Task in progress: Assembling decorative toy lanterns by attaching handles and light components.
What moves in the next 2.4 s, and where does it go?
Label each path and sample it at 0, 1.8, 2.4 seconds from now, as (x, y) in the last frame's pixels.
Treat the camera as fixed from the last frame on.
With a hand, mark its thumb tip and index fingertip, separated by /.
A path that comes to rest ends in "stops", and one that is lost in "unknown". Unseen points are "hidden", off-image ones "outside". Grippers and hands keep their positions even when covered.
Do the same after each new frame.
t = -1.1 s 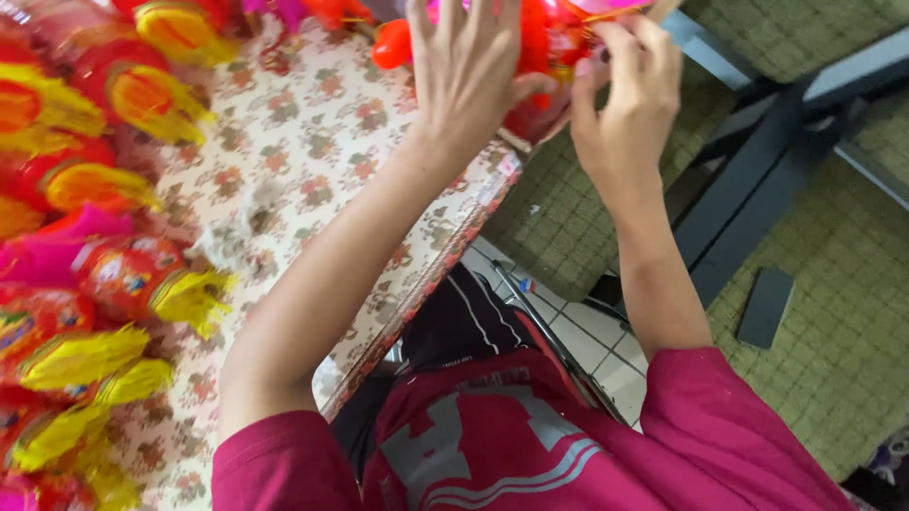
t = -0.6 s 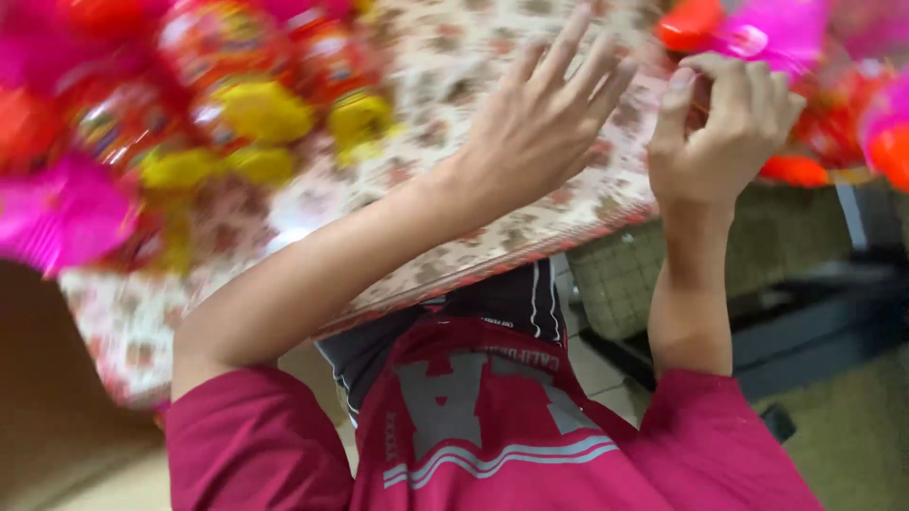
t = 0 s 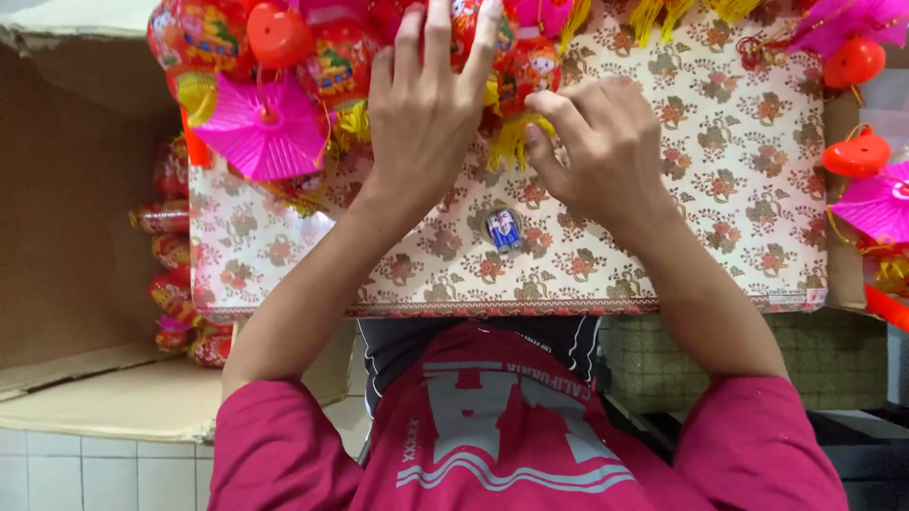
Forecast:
red toy lantern with pink canopy: (469, 31) outside outside
left hand: (458, 49)/(484, 3) outside outside
right hand: (529, 117)/(533, 102) (552, 92)/(590, 54) (587, 122)/(599, 127)

